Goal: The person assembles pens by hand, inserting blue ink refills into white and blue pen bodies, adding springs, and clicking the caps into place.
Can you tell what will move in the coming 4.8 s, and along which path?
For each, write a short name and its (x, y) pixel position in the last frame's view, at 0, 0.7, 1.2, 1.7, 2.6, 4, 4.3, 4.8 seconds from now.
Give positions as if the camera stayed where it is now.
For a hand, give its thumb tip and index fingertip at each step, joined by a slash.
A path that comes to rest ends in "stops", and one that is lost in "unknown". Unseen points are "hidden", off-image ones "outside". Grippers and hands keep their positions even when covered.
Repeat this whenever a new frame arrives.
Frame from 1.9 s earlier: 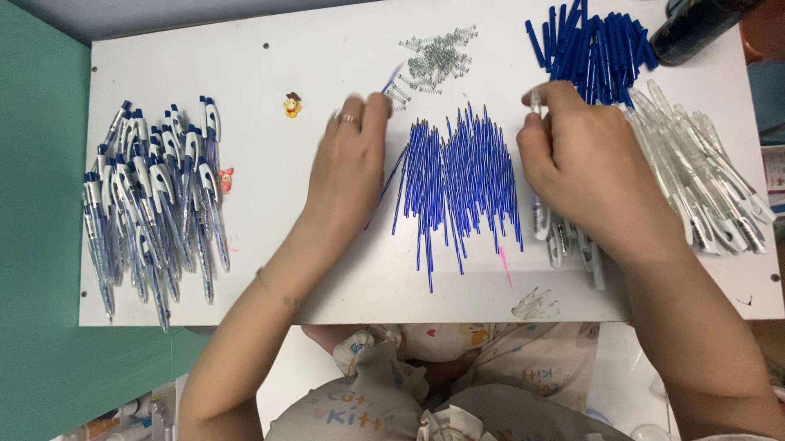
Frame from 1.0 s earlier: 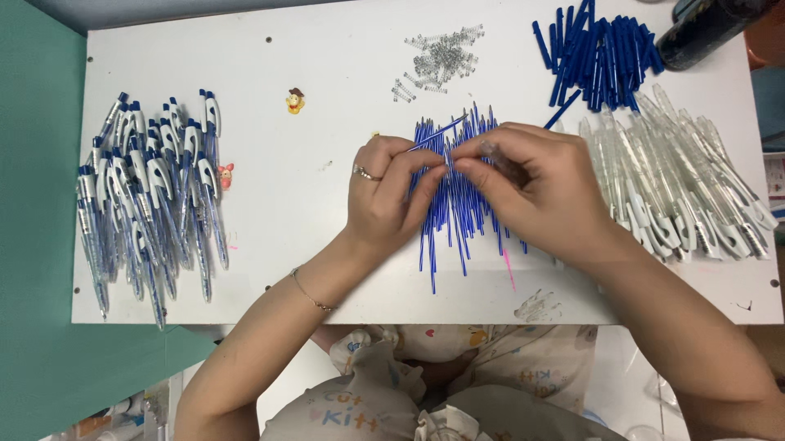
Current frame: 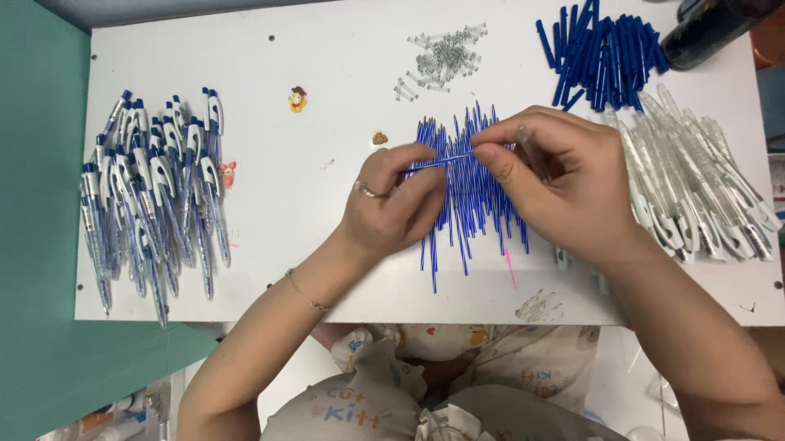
thin blue ink refill: (437, 163) (435, 177) (454, 193) (434, 198) hidden hidden hidden hidden
clear pen barrel with white clip: (532, 152) (511, 142) (628, 106) (554, 127) (402, 217) (466, 230) (469, 229) (474, 230)
small metal spring: (462, 156) (449, 155) (472, 175) hidden hidden hidden hidden hidden
dark blue pen plunger: hidden hidden hidden hidden hidden (537, 186) (529, 200) (537, 213)
left hand: (438, 176)/(440, 169) (438, 190)/(453, 189) (451, 206)/(469, 206) (450, 207)/(447, 172) (433, 227)/(438, 207) (471, 235)/(486, 202) (475, 237)/(486, 208) (485, 238)/(487, 218)
right hand: (481, 146)/(478, 144) (485, 156)/(462, 154) (714, 67)/(631, 49) (592, 97)/(548, 91) (552, 119)/(542, 104) (561, 172)/(573, 153) (545, 188)/(555, 179) (563, 219)/(562, 210)

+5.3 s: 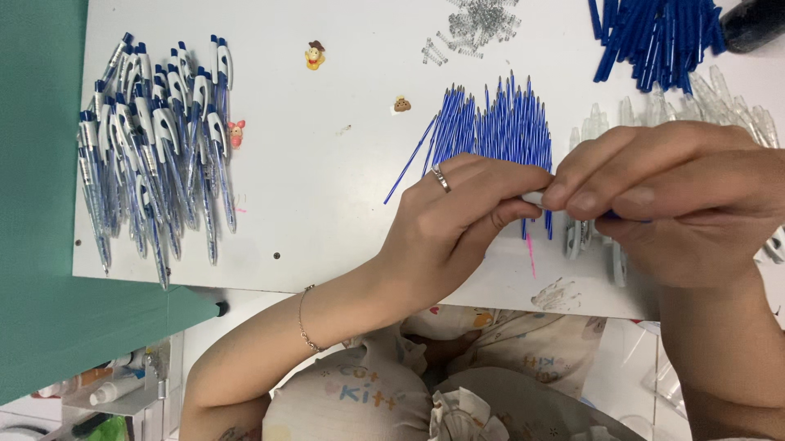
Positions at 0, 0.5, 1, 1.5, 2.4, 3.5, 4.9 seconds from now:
clear pen barrel with white clip: (527, 198) (528, 200) (533, 199) (531, 205) (536, 204) (534, 220) (527, 214)
dark blue pen plunger: (601, 212) (590, 210) (620, 185) (611, 195) (562, 171) (600, 158) (584, 147)
left hand: (533, 201)/(543, 184) (527, 204)/(538, 189) (536, 210)/(549, 184) (531, 212)/(546, 193) (537, 220)/(551, 196) (518, 240)/(546, 204) (508, 235)/(530, 194)
right hand: (593, 221)/(616, 206) (589, 217)/(606, 197) (630, 189)/(633, 156) (619, 198)/(613, 172) (558, 178)/(561, 150) (615, 152)/(619, 141) (591, 138)/(572, 136)

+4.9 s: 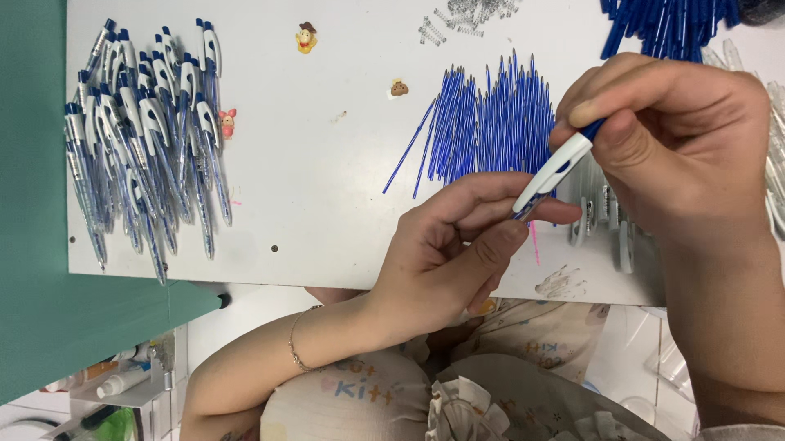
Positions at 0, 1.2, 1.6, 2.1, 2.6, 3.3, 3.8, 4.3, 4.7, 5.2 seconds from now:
clear pen barrel with white clip: (530, 202) (110, 107) (37, 150) hidden hidden hidden hidden hidden hidden hidden
thin blue ink refill: hidden hidden hidden hidden hidden (491, 87) (527, 84) (540, 102) (527, 86) (574, 98)
small metal spring: hidden hidden hidden hidden hidden (414, 25) (480, 102) (477, 109) (473, 116) (484, 113)
left hand: (510, 225)/(533, 182) (172, 115)/(152, 63) (99, 157)/(84, 159) (190, 96)/(169, 59) (427, 45)/(409, 17) (394, 29)/(404, 33) (466, 98)/(467, 95) (457, 98)/(466, 118) (456, 106)/(459, 108) (461, 111)/(474, 125)
right hand: (599, 119)/(578, 117) (522, 138)/(527, 107) (486, 179)/(492, 163) (500, 163)/(519, 185) (501, 170)/(518, 179) (509, 124)/(500, 94) (480, 130)/(482, 128) (493, 108)/(496, 118) (480, 139)/(468, 149) (498, 112)/(497, 115)

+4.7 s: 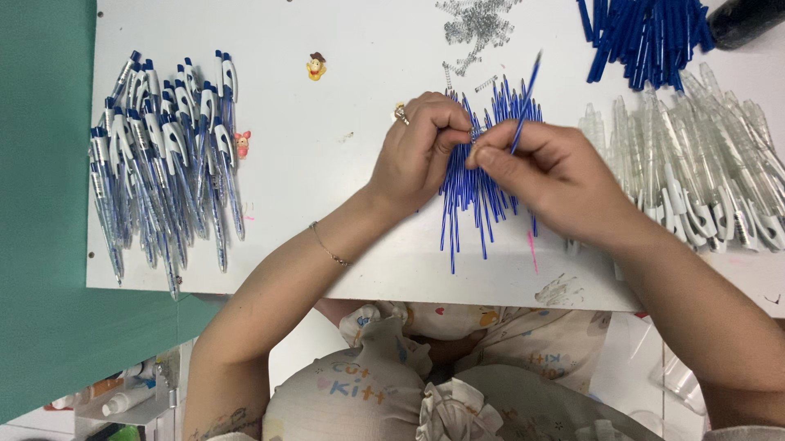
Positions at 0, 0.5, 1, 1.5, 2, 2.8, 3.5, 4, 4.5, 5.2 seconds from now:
thin blue ink refill: (524, 108) (566, 117) (601, 81) (534, 108) (502, 115) (497, 137) (498, 94) (368, 52) (332, 67) (368, 28)
small metal spring: (475, 135) (485, 132) (473, 118) (461, 104) (450, 91) hidden hidden hidden hidden hidden
clear pen barrel with white clip: hidden hidden hidden hidden hidden hidden hidden (578, 39) (482, 94) (439, 138)
left hand: (459, 126)/(462, 128) (464, 130)/(476, 143) (424, 83)/(414, 94) (471, 120)/(477, 95) (434, 91)/(445, 87) (468, 119)/(483, 126) (455, 109)/(462, 107) (408, 85)/(408, 83) (366, 69)/(367, 78) (416, 108)/(422, 57)
right hand: (482, 155)/(471, 165) (498, 130)/(497, 134) (526, 103)/(528, 103) (495, 134)/(494, 140) (509, 137)/(493, 133) (506, 148)/(490, 119) (651, 124)/(665, 129) (667, 30)/(692, 42) (531, 111)/(564, 117) (497, 145)/(490, 119)

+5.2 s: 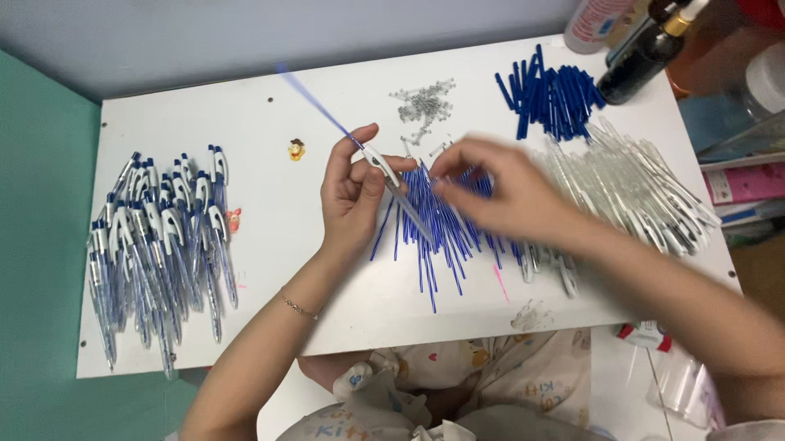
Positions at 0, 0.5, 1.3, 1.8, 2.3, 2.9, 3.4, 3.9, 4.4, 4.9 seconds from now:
thin blue ink refill: (329, 115) (387, 147) hidden hidden hidden hidden hidden hidden hidden hidden
clear pen barrel with white clip: (396, 191) (419, 216) (469, 137) (514, 153) (516, 180) (517, 191) (525, 180) (534, 171) (539, 174) (554, 189)
dark blue pen plunger: hidden hidden (580, 26) (569, 65) (612, 96) (598, 129) (682, 102) (680, 110) (671, 111) (659, 114)
left hand: (373, 170)/(374, 132) (415, 204)/(419, 170) (468, 133)/(477, 106) (512, 160)/(526, 108) (509, 192)/(529, 146) (519, 201)/(540, 156) (517, 196)/(544, 147) (525, 181)/(560, 134) (541, 180)/(566, 133) (558, 194)/(573, 148)
right hand: (446, 192)/(436, 172) (538, 108)/(524, 98) (578, 40)/outside (561, 78)/(596, 13) (584, 109)/(576, 97) (598, 142)/(578, 112) (689, 99)/(653, 93) (678, 112)/(619, 107) (652, 114)/(596, 48) (622, 140)/outside

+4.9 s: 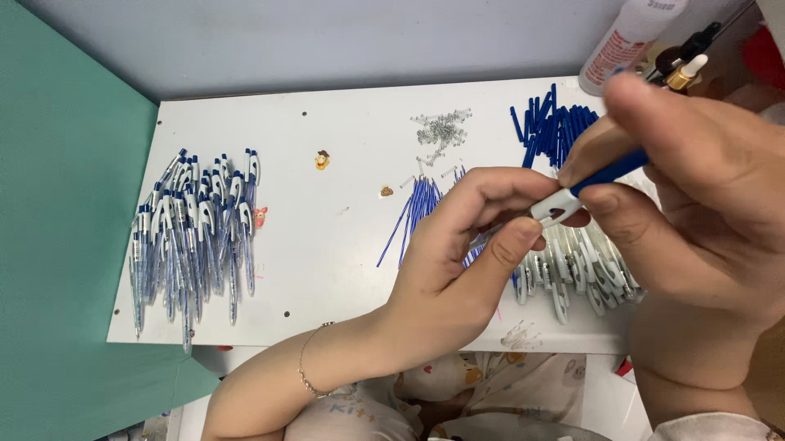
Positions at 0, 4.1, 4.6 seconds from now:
clear pen barrel with white clip: (530, 220) (238, 436) (163, 419)
dark blue pen plunger: (610, 172) outside hidden
left hand: (531, 225)/(549, 189) (267, 401)/(246, 398) (175, 416)/(155, 411)

